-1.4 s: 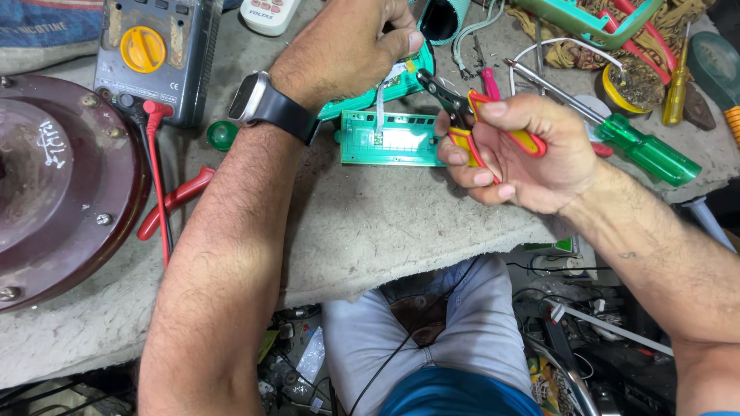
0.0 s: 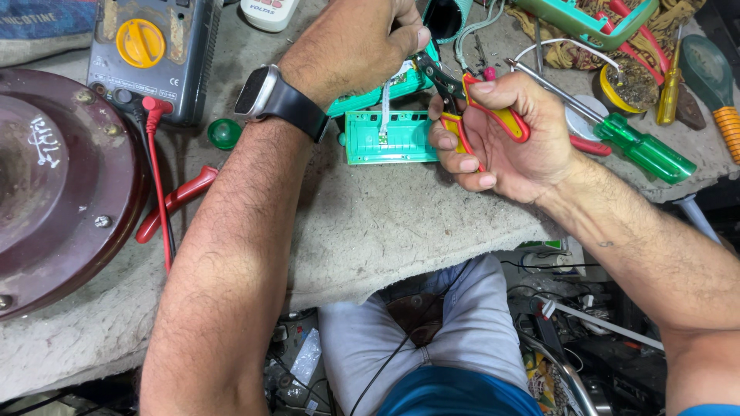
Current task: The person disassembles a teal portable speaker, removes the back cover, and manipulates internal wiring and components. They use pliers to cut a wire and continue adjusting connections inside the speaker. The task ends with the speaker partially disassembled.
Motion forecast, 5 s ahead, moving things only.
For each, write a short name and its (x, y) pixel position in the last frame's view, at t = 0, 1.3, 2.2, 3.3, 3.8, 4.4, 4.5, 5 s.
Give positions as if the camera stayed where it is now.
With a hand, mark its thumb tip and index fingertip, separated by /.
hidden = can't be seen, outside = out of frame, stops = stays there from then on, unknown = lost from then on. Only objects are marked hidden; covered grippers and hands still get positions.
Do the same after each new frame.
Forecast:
red and yellow handled pliers: (464, 102) outside (607, 109) (595, 91) stops
right hand: (483, 84)/(441, 113) outside/(678, 144) (588, 166)/(645, 75) (427, 54)/(439, 41) (429, 54)/(438, 44) (426, 48)/(438, 45) (426, 49)/(440, 44) (427, 53)/(437, 34)

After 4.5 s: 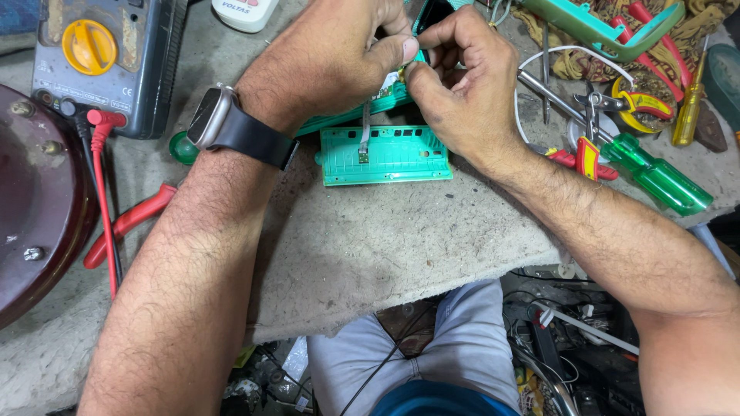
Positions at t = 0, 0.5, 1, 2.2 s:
left hand: (413, 53)/(394, 50) (413, 50)/(400, 46) (417, 52)/(404, 42) (406, 69)/(405, 52)
right hand: (413, 61)/(428, 56) (414, 65)/(425, 44) stops

